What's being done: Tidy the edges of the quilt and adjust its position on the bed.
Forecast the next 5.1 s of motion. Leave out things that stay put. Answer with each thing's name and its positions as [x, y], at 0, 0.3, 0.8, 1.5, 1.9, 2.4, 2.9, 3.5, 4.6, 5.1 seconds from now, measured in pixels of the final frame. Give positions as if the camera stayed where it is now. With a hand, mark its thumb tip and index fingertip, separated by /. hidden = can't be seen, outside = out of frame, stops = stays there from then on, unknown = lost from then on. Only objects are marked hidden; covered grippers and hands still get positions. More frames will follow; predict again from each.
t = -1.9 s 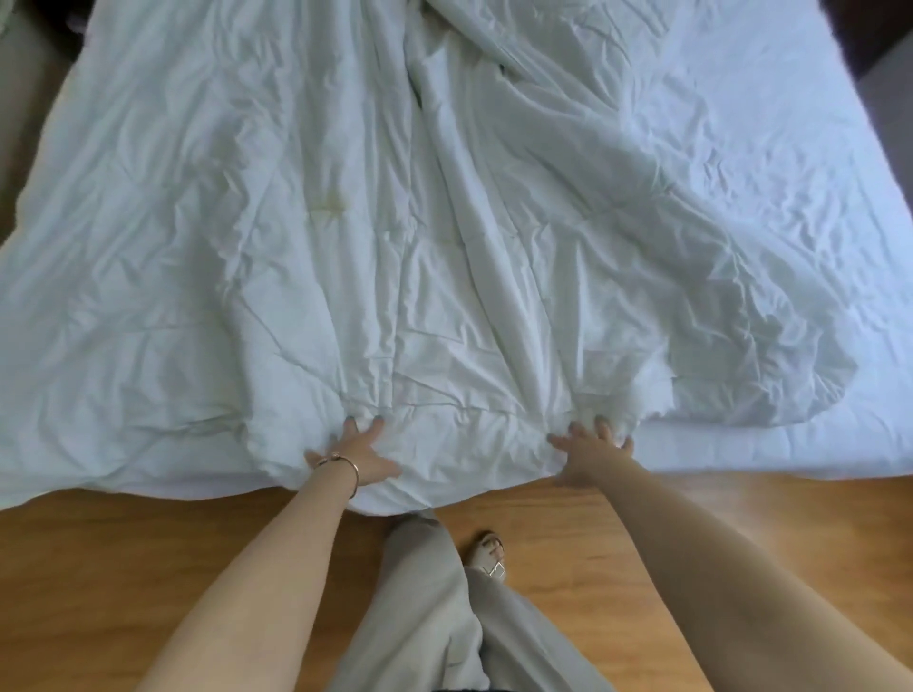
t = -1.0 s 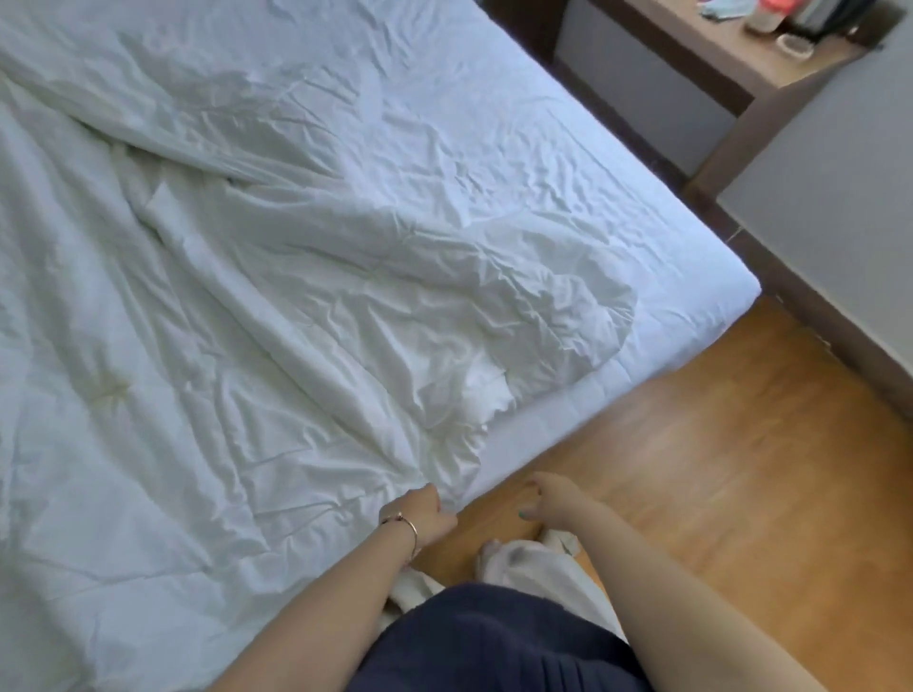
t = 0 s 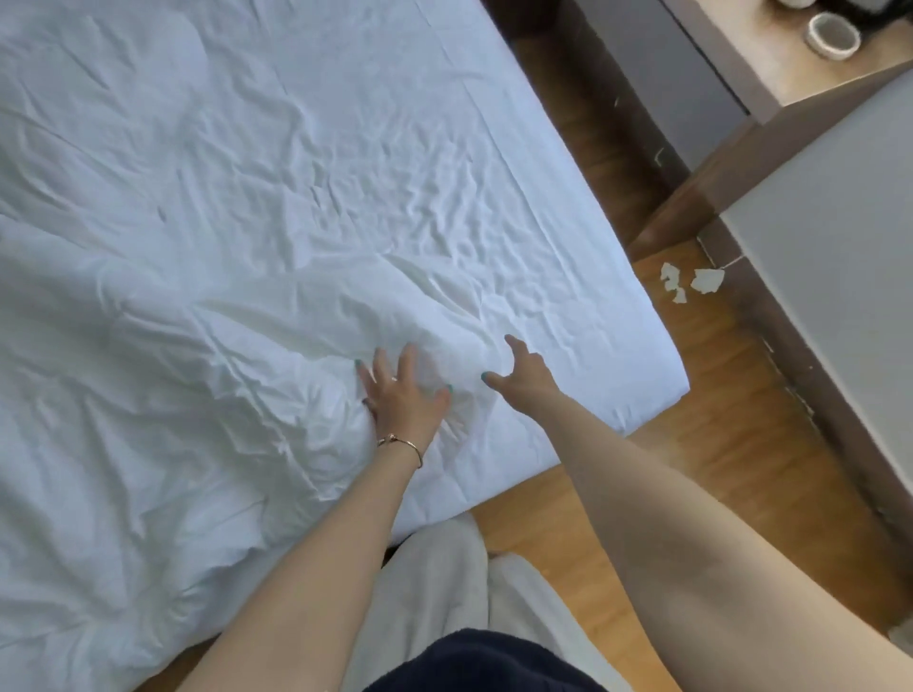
white quilt: [171, 399] [139, 399] [284, 372] [393, 362] [438, 353] [530, 314] [515, 296] [181, 394] [181, 394] [153, 403]
left hand: [447, 386]/[410, 347] [418, 418]/[357, 373] [560, 367]/[508, 306] [686, 452]/[651, 406] [688, 373]/[658, 339] [736, 366]/[692, 327] [742, 349]/[697, 346] [671, 247]/[647, 256] [396, 92]/[380, 112] [309, 150]/[272, 187]
right hand: [485, 373]/[510, 336] [432, 326]/[469, 266] [604, 323]/[582, 262] [695, 394]/[733, 352] [669, 304]/[690, 254] [729, 355]/[727, 347] [763, 323]/[746, 316] [689, 216]/[671, 213] [364, 63]/[327, 65] [278, 152]/[213, 168]

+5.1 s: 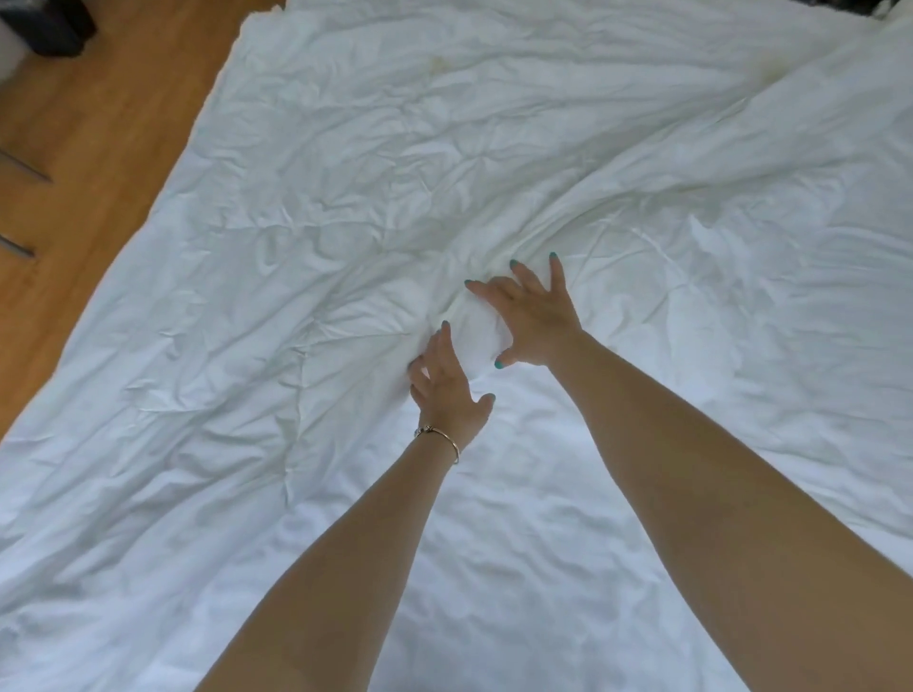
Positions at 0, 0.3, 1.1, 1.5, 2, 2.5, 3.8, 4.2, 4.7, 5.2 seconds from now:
white quilt: [371, 214] [399, 205] [522, 223] [663, 239] [839, 262] outside [658, 282] [643, 308] [705, 367] [731, 489]
left hand: [492, 395]/[442, 327] [494, 427]/[467, 350] [736, 545]/[691, 504] outside outside outside [714, 513]/[709, 452] [684, 503]/[695, 437] [729, 637]/[717, 616] outside
right hand: [499, 360]/[473, 278] [532, 340]/[515, 309] outside outside outside outside [747, 532]/[743, 452] [749, 513]/[722, 471] outside outside

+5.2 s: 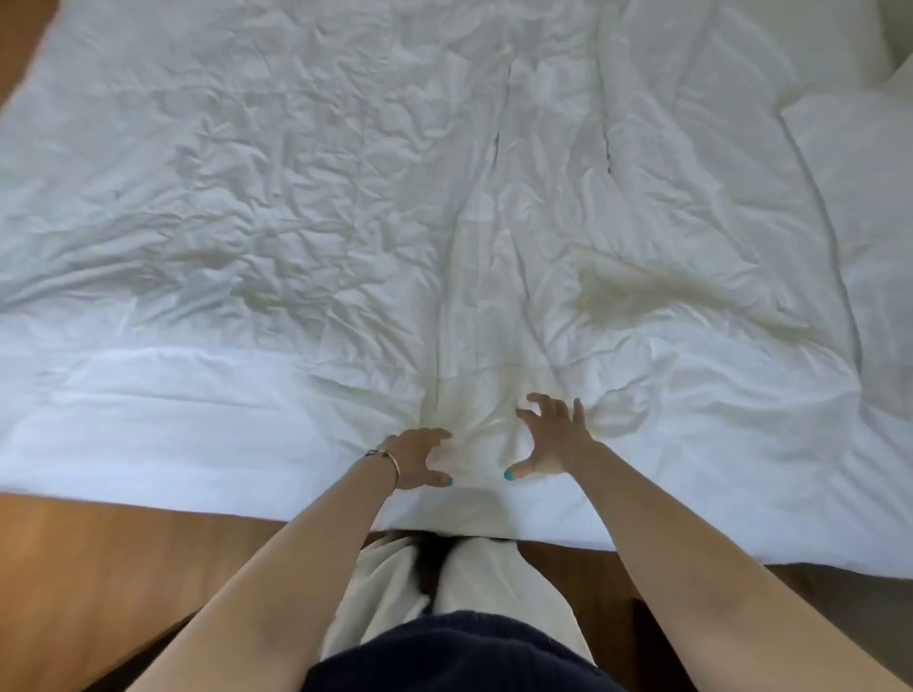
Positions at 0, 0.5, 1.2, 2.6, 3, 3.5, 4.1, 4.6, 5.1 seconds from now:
white quilt: [385, 214] [306, 192] [208, 260] [60, 260] [75, 257] [196, 268] [371, 256] stops
left hand: [451, 476]/[449, 435] [293, 418]/[301, 372] [176, 450]/[207, 402] outside/[13, 484] [49, 457]/outside [185, 511]/[186, 447] [394, 426]/[403, 385] [520, 445]/[513, 399] [637, 400]/[634, 355]
right hand: [505, 476]/[517, 407] [316, 441]/[317, 402] [325, 470]/[300, 453] [75, 477]/[95, 429] [106, 475]/[101, 433] [297, 481]/[290, 434] [437, 429]/[452, 398] [605, 403]/[609, 373] [701, 405]/[721, 375]

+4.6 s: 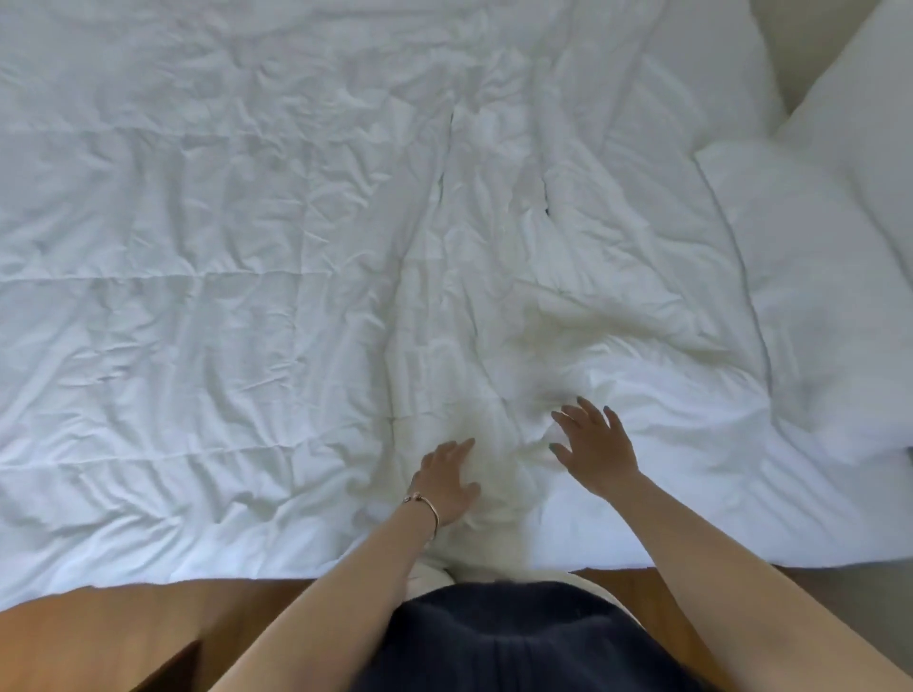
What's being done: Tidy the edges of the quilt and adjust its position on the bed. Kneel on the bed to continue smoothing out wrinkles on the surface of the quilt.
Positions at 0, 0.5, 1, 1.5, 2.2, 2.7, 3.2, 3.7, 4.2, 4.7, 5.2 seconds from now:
white quilt: [314, 285] [314, 285] [441, 287] [453, 286] [472, 289] [488, 281] [516, 301] [648, 320] [637, 331] [557, 313] [557, 313]
left hand: [476, 484]/[469, 437] [583, 435]/[580, 391] [674, 464]/[656, 425] [616, 453]/[625, 394] [614, 453]/[623, 411] [688, 514]/[664, 444] [857, 527]/[847, 433] [885, 535]/[882, 450] [852, 541]/[855, 459] [738, 509]/[719, 454] [691, 465]/[659, 426]
right hand: [554, 439]/[557, 408] [640, 436]/[658, 407] [725, 437]/[756, 410] [724, 448]/[778, 408] [806, 457]/[824, 390] [835, 428]/[834, 407] [871, 452]/[870, 403] outside outside [801, 478]/[783, 443] [739, 486]/[726, 461]

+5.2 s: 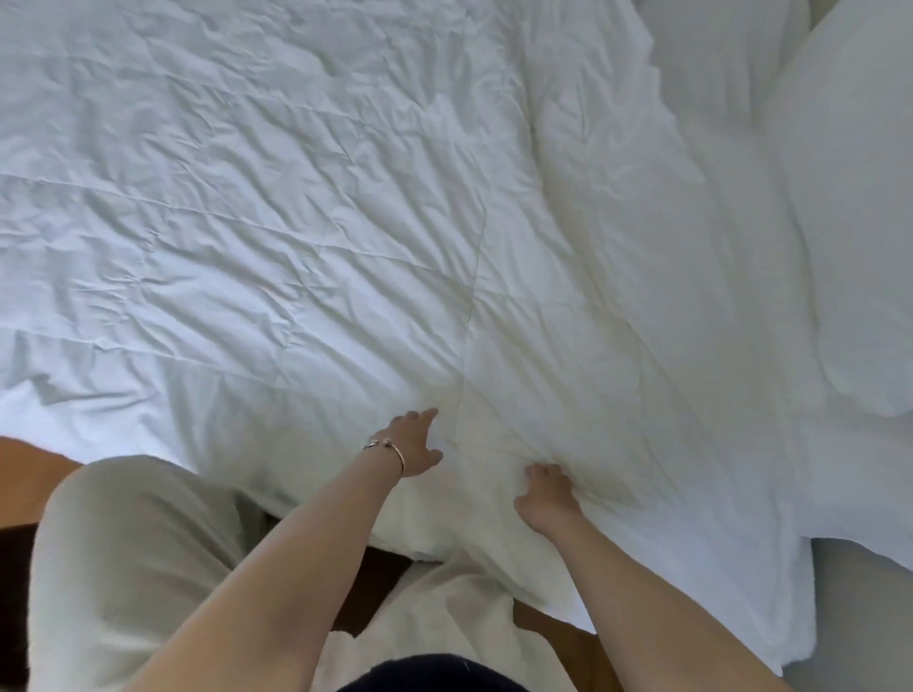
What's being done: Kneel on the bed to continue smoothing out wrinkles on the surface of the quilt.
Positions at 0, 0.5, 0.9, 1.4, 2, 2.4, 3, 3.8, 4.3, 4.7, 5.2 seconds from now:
white quilt: [399, 271] [399, 271] [399, 271] [399, 271] [526, 61] [537, 63] [523, 154] [457, 251] [460, 279] [467, 277] [438, 218]
left hand: [438, 451]/[433, 406] [444, 257]/[456, 202] [536, 242]/[558, 194] [580, 110]/[595, 65] [626, 125]/[645, 93] [696, 148]/[720, 121] [649, 347]/[690, 309] [606, 488]/[648, 442] [591, 520]/[620, 459] outside/[708, 571] [688, 518]/[727, 448]
right hand: [521, 495]/[533, 469] [510, 306]/[523, 282] [590, 223]/[615, 198] [610, 130]/[658, 77] [742, 161]/[755, 127] [652, 229]/[720, 198] [659, 350]/[740, 380] [671, 516]/[731, 518] [695, 603]/[748, 578] [753, 528]/[871, 508] [791, 505]/[775, 461]

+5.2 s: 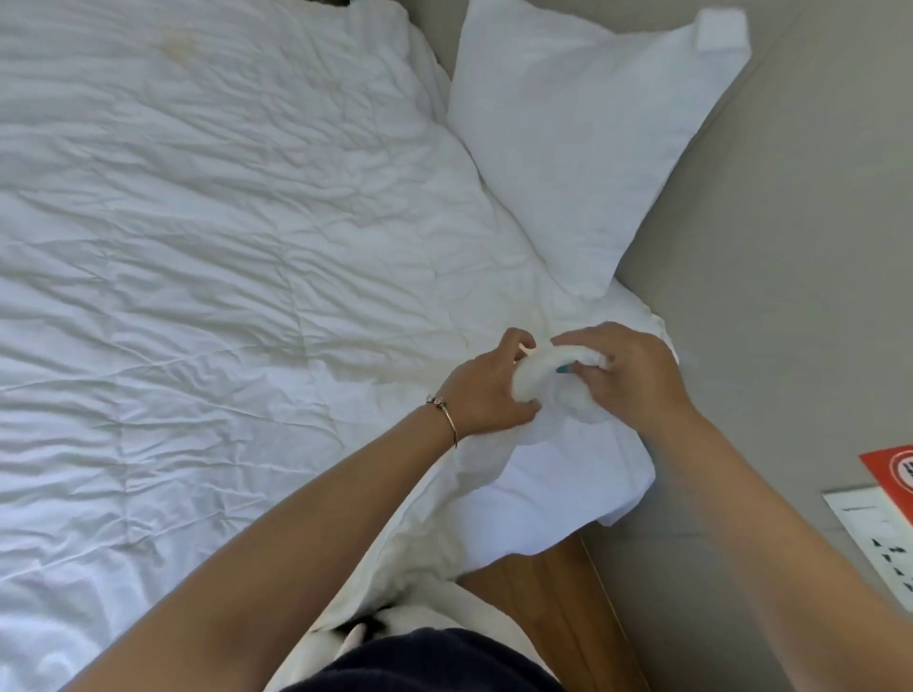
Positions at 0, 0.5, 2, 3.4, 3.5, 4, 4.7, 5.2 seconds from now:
white quilt: [242, 285] [157, 245] [242, 75] [318, 164] [313, 163] [231, 130] [153, 150] [183, 118]
left hand: [534, 406]/[531, 349] [431, 318]/[423, 277] [301, 103]/[284, 68] [310, 167]/[299, 142] [311, 168]/[300, 143] [282, 140]/[281, 121] [57, 86]/[58, 68] [154, 95]/[142, 71]
right hand: [572, 357]/[553, 337] [485, 286]/[466, 264] [340, 134]/[354, 101] [355, 184]/[370, 171] [355, 182]/[369, 166] [347, 165]/[355, 145] [229, 112]/[240, 107] [231, 112]/[247, 102]

